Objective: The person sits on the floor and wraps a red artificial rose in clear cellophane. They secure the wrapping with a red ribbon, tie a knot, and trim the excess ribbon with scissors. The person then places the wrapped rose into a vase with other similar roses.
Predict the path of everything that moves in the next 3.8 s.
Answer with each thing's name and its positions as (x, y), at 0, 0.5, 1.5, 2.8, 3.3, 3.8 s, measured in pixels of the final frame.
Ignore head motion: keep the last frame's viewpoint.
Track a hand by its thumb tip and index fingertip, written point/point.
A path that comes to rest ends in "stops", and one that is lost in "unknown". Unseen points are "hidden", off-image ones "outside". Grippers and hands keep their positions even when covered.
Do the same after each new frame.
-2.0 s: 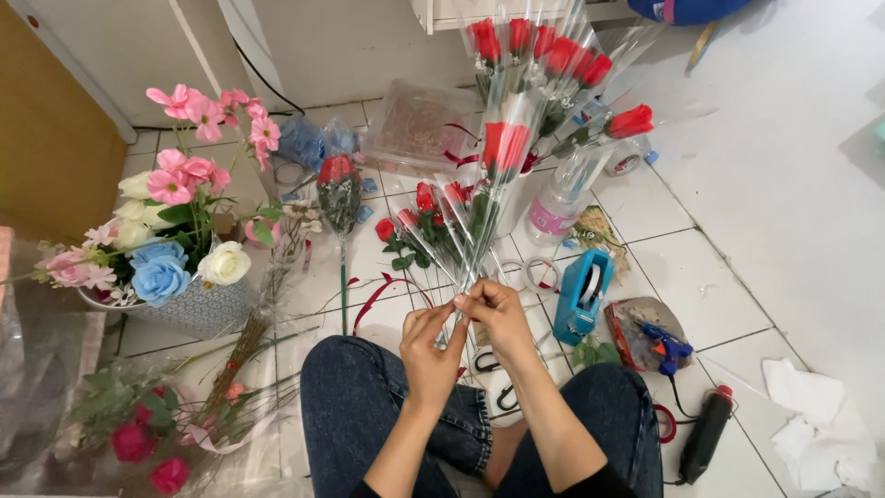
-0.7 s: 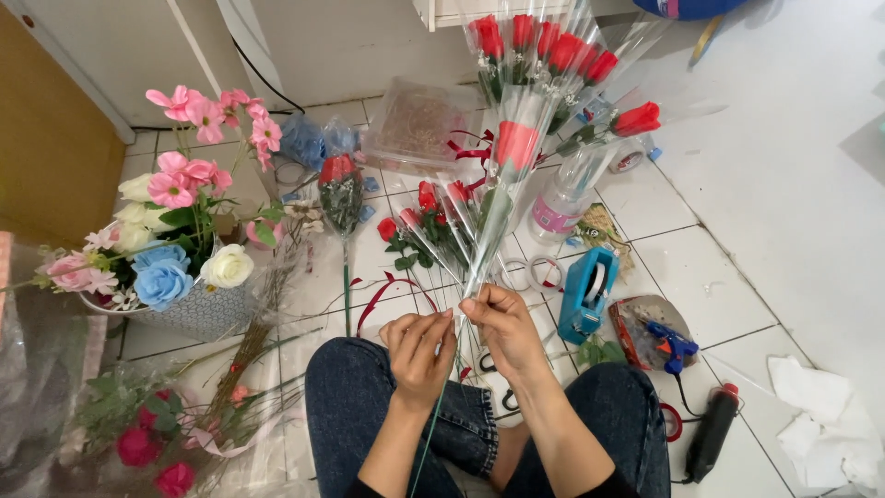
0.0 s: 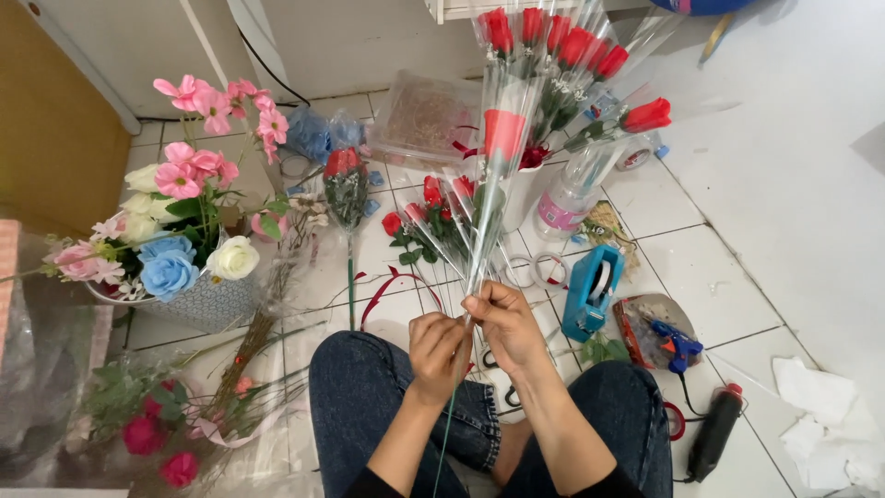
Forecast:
red rose in clear cellophane: (489, 210) (484, 214) (448, 213) (431, 219) (447, 211) (449, 207)
left hand: (467, 322)/(470, 329) (485, 346)/(491, 339) (454, 318)/(459, 318) (458, 328)/(457, 322) (461, 330)/(465, 339) (488, 338)/(472, 329)
right hand: (464, 296)/(481, 308) (464, 302)/(479, 315) (468, 321)/(464, 295) (464, 347)/(463, 346) (462, 353)/(458, 355) (469, 344)/(474, 352)

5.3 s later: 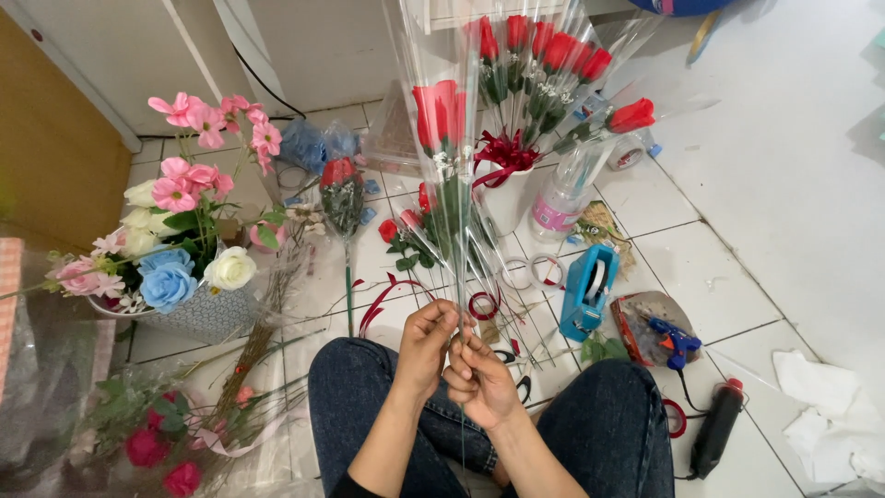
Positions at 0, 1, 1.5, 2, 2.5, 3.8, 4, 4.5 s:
red rose in clear cellophane: (451, 210) (452, 236) (459, 245) (468, 244) (442, 241) (436, 218) (441, 223) (464, 225)
piece of clear tape: hidden hidden hidden hidden hidden (584, 321) (525, 329) (485, 331)
left hand: (458, 313)/(457, 325) (464, 313)/(461, 306) (463, 320)/(467, 310) (469, 329)/(471, 319) (454, 318)/(463, 317) (469, 332)/(473, 309) (471, 336)/(475, 313) (480, 343)/(482, 321)
right hand: (463, 349)/(456, 348) (464, 332)/(457, 329) (466, 332)/(463, 331) (470, 334)/(467, 335) (597, 316)/(604, 310) (576, 337)/(577, 338) (530, 323)/(529, 318) (488, 337)/(499, 329)

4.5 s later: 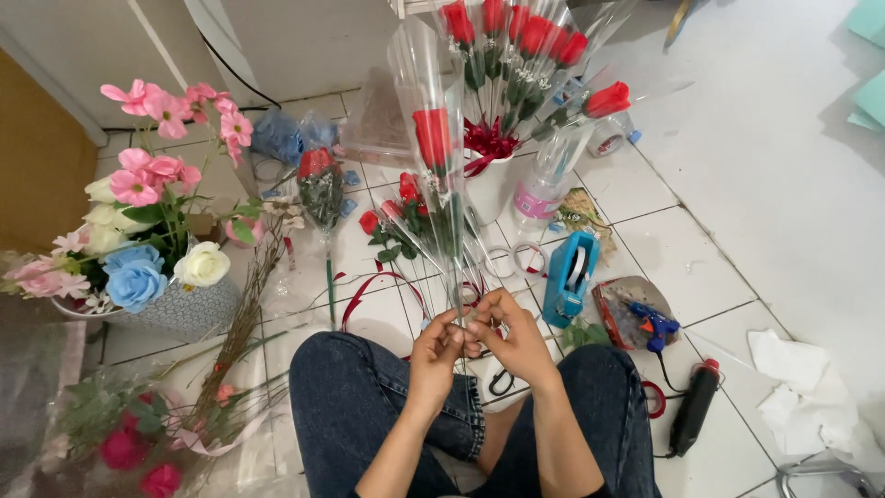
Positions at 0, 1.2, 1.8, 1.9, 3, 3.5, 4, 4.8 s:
red rose in clear cellophane: (444, 212) (408, 218) (420, 204) (420, 205) (434, 220) (462, 225) (446, 213) (450, 212)
left hand: (462, 330)/(464, 309) (449, 319)/(444, 292) (432, 300)/(420, 277) (438, 300)/(431, 269) (464, 322)/(459, 329) (463, 334)/(453, 331) (463, 340)/(448, 331) (453, 322)/(453, 326)
right hand: (469, 324)/(481, 316) (458, 327)/(457, 327) (467, 325)/(463, 325) (466, 327)/(463, 327) (468, 314)/(453, 299) (449, 320)/(461, 322) (447, 306)/(457, 309) (449, 297)/(457, 304)

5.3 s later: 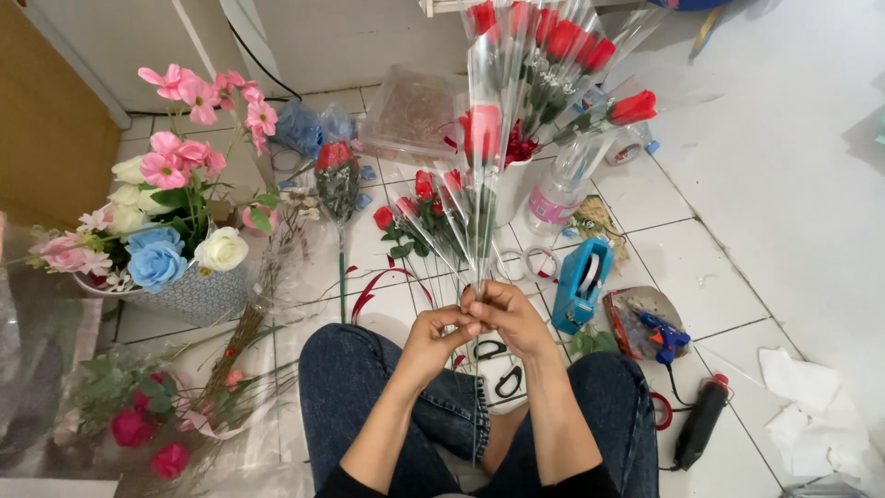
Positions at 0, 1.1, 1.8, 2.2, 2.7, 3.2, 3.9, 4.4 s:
red rose in clear cellophane: (480, 210) (461, 215) (444, 212) (437, 220) (434, 198) (408, 213) (435, 210) (444, 206)
left hand: (488, 328)/(490, 326) (468, 330)/(460, 331) (476, 330)/(476, 332) (456, 319)/(460, 325) (470, 303)/(474, 310) (477, 305)/(473, 309) (472, 310)/(470, 310) (478, 306)/(477, 308)
right hand: (466, 304)/(462, 302) (453, 289)/(461, 292) (463, 312)/(471, 316) (459, 302)/(463, 302) (464, 316)/(466, 320) (478, 315)/(471, 320) (473, 319)/(477, 321) (475, 317)/(479, 321)

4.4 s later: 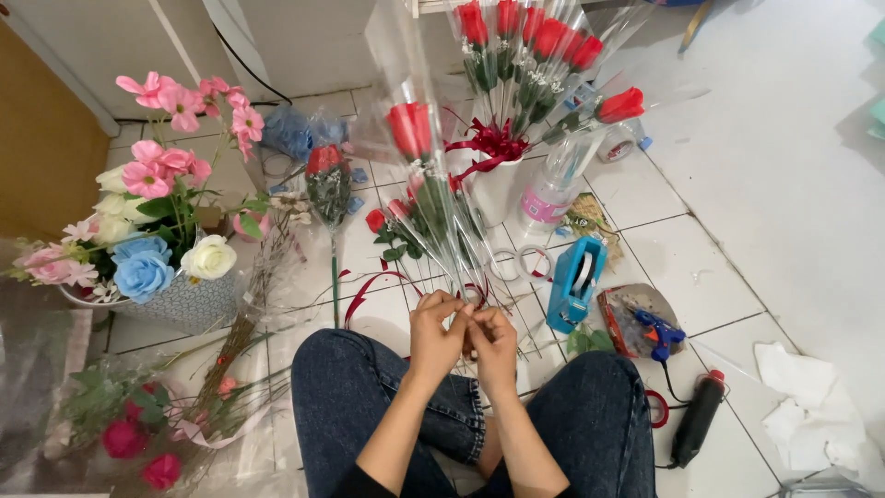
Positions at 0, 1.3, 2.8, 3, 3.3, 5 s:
red rose in clear cellophane: (434, 208) (432, 207) (444, 221) (447, 228) (433, 252) (436, 223)
left hand: (469, 308)/(469, 310) (471, 304)/(471, 309) (471, 306)/(480, 314) (474, 305)/(472, 286) (469, 277)/(455, 276) unknown
right hand: (468, 319)/(472, 323) (474, 321)/(474, 327) (463, 319)/(461, 322) (460, 322)/(459, 323) (448, 331)/(448, 330) (451, 283)/(447, 255)

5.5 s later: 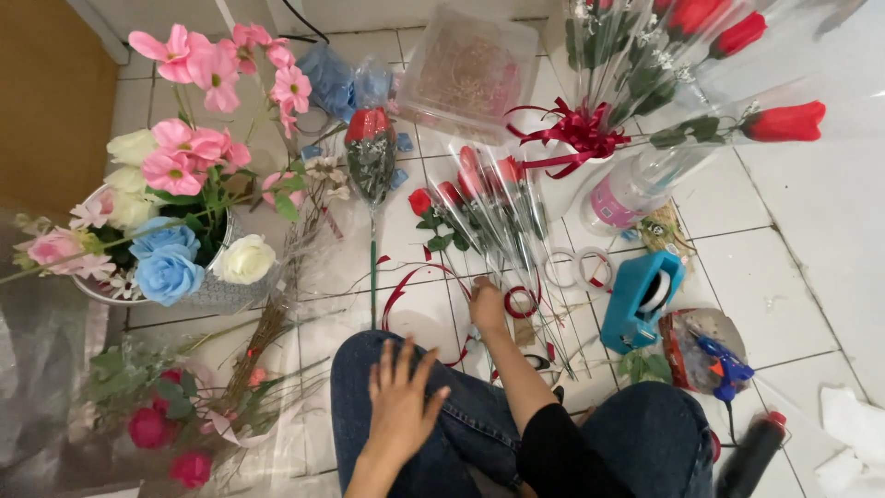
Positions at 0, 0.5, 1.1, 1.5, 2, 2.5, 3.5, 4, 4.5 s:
red rose in clear cellophane: (469, 228) (464, 237) (442, 271) stops
clear cellophane sleeve: (657, 166) (657, 166) (689, 162) (693, 162) (720, 133) (790, 93) outside outside outside
left hand: (443, 396)/(431, 357) (426, 358)/(422, 346) (426, 341)/(423, 343) (426, 340)/(424, 345) (426, 337)/(424, 341) (428, 336)/(428, 340) (431, 335)/(431, 341) (428, 337)/(430, 342) (436, 326)/(440, 331)
right hand: (478, 291)/(474, 281) (550, 270)/(549, 264) (718, 163)/(706, 161) (696, 154)/(702, 161) (766, 121)/(743, 126) outside outside unknown

